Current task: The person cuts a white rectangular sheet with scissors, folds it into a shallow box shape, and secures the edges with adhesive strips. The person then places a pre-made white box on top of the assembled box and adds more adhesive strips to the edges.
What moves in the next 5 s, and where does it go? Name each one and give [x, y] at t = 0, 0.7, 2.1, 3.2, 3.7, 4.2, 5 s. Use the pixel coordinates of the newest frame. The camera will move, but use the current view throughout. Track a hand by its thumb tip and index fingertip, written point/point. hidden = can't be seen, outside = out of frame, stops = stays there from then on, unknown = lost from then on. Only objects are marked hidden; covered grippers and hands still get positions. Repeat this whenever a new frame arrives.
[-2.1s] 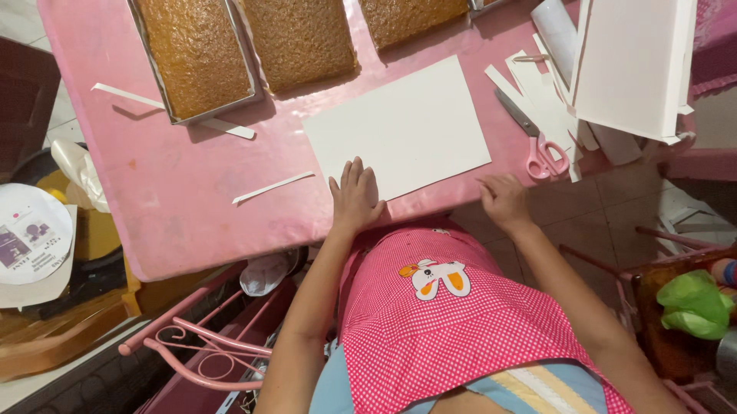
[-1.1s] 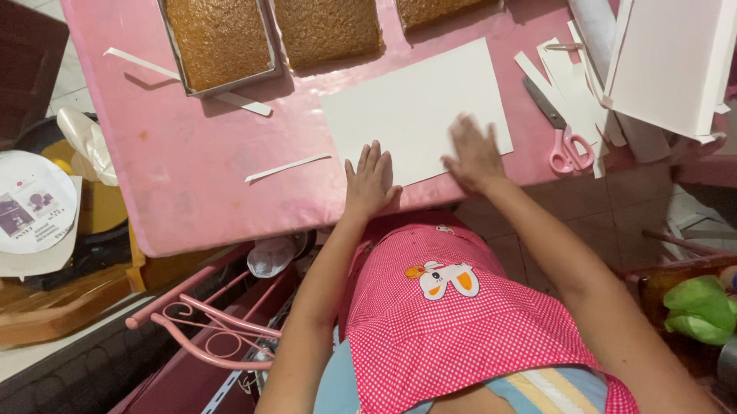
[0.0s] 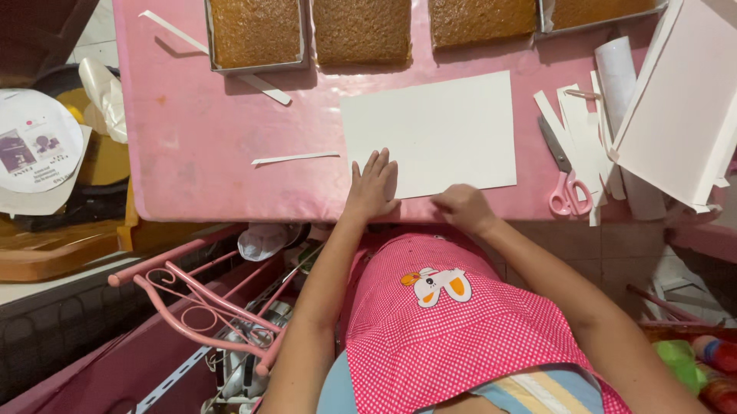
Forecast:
left hand: [399, 201]/[395, 164] [406, 198]/[403, 187] [426, 183]/[411, 150] [404, 111]/[410, 92] [405, 115]/[408, 90] [405, 116]/[407, 97] [416, 126]/[409, 95]
right hand: [432, 209]/[429, 204] [456, 188]/[460, 186] [455, 180]/[451, 159] [453, 98]/[453, 85] [452, 100]/[456, 99] [445, 117]/[452, 98] [422, 122]/[448, 91]

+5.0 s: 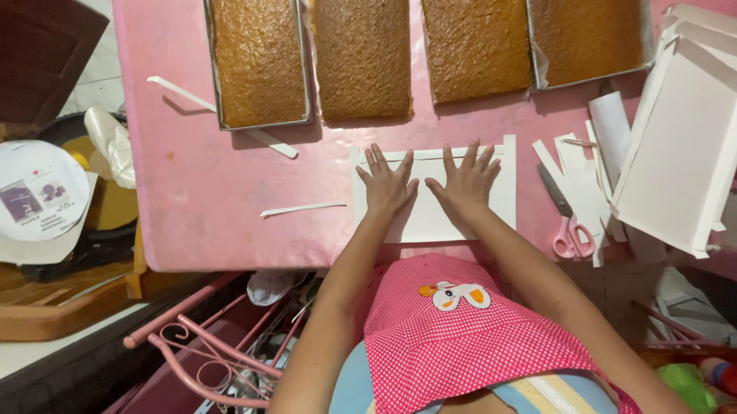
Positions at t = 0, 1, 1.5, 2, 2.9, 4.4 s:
white cardboard sheet (shallow box): [434, 194] [438, 199] [437, 209] [455, 161] [443, 172] [439, 166]
left hand: [418, 180]/[410, 151] [427, 218]/[405, 187] [435, 245]/[412, 215] [429, 241]/[407, 212] [430, 256]/[425, 238] [427, 242]/[397, 209]
right hand: [425, 180]/[448, 148] [485, 169]/[493, 155] [509, 194]/[510, 190] [503, 213]/[505, 206] [464, 254]/[472, 248] [424, 233]/[416, 217]

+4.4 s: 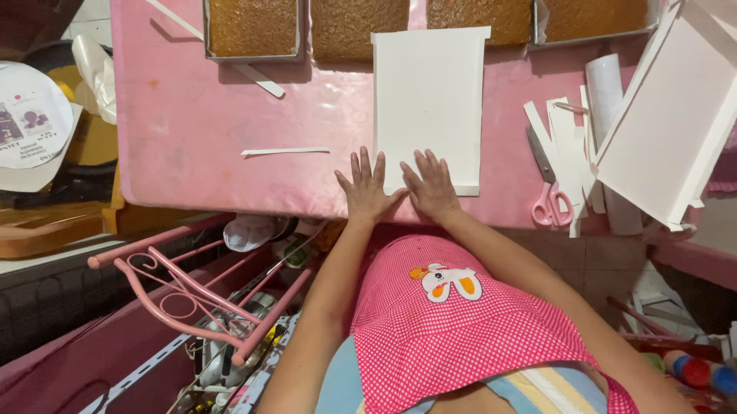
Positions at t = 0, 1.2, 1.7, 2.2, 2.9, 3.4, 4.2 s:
white cardboard sheet (shallow box): [428, 113] [455, 112] [415, 133] [404, 144] [447, 109] [429, 121] [428, 119]
left hand: [407, 190]/[382, 155] [424, 182]/[422, 157] [397, 190]/[391, 189] [400, 201]/[403, 196] [408, 186]/[390, 148] [399, 190]/[395, 166] [396, 189]/[392, 192]
right hand: [407, 183]/[400, 165] [455, 179]/[459, 171] [444, 184]/[438, 184] [473, 140]/[497, 120] [447, 191]/[448, 184] [450, 206]/[451, 199] [450, 199]/[450, 197]

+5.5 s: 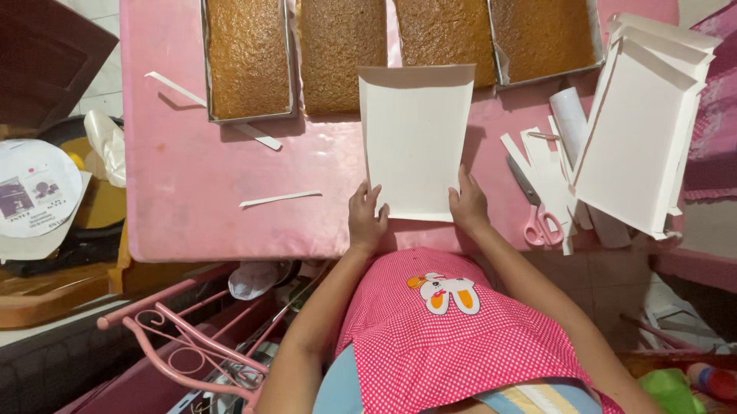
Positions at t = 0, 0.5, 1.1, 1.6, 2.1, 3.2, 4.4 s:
white cardboard sheet (shallow box): [415, 144] [398, 132] stops
left hand: [384, 204]/[379, 184] [389, 205]/[382, 187] [428, 209]/[434, 208] [438, 189]/[440, 184] [445, 189]/[442, 189] [447, 190]/[445, 191] [353, 210]/[346, 206]
right hand: [451, 189]/[460, 164] [462, 179]/[464, 168] [441, 212]/[442, 191] [448, 206]/[446, 187] [450, 206]/[450, 198] [453, 207]/[455, 208] [446, 196]/[458, 183]

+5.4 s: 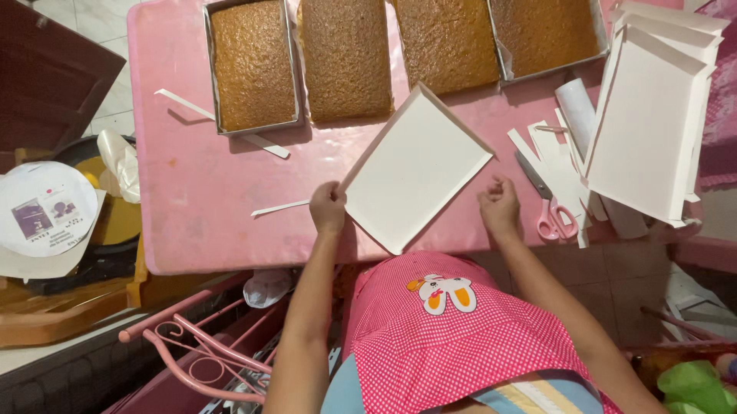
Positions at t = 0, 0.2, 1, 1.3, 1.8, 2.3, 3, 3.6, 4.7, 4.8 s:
white cardboard sheet (shallow box): [415, 169] [413, 168] [413, 204] [413, 204] [415, 211] [414, 213] [417, 211] [414, 193] stops
left hand: [341, 193]/[338, 185] [336, 177]/[338, 168] [385, 165]/[386, 149] [459, 184]/[461, 152] [457, 179]/[464, 164] [463, 165]/[467, 156] [470, 158]/[467, 152] [471, 224]/[472, 216] [459, 227]/[462, 207] [421, 217]/[419, 200]
right hand: [475, 197]/[491, 178] [486, 190]/[499, 171] [480, 186]/[489, 174] [481, 180]/[486, 163] [482, 166]/[475, 155] [488, 162]/[478, 159] [481, 202]/[485, 189] [497, 195]/[491, 190] [486, 223]/[490, 221] [487, 219]/[491, 216]

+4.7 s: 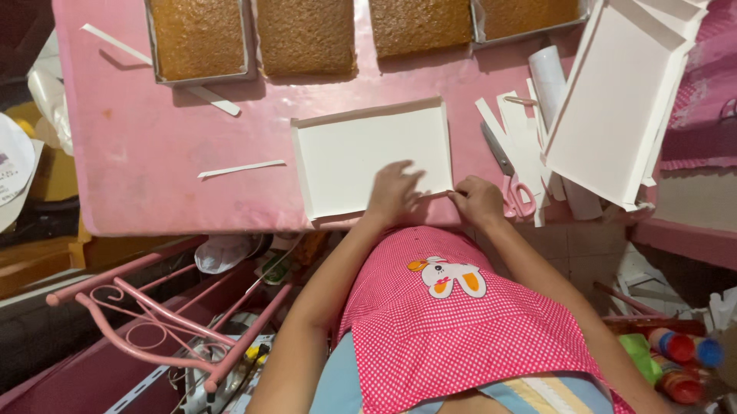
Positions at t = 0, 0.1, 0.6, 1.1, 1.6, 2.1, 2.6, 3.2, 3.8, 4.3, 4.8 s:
white cardboard sheet (shallow box): [373, 160] [372, 159] [361, 152] [360, 148] [360, 147] [359, 147] [360, 148] [363, 157] [365, 151] [363, 163] [365, 172]
left hand: [421, 199]/[425, 178] [380, 186]/[378, 168] [307, 216]/[298, 202] [308, 211]/[305, 203] [304, 206]/[299, 203] [300, 206]/[296, 203] [301, 205]/[295, 204] [278, 135]/[280, 125] [282, 126]/[290, 110] [282, 139]/[290, 124] [282, 137]/[295, 133]
right hand: [449, 196]/[453, 194] [450, 192]/[454, 188] [421, 187]/[433, 147] [419, 187]/[433, 148] [432, 194]/[440, 165] [428, 187]/[436, 183] [426, 191]/[435, 191] [428, 132]/[441, 109] [435, 111]/[435, 89] [436, 118]/[428, 104] [440, 130]/[435, 115]

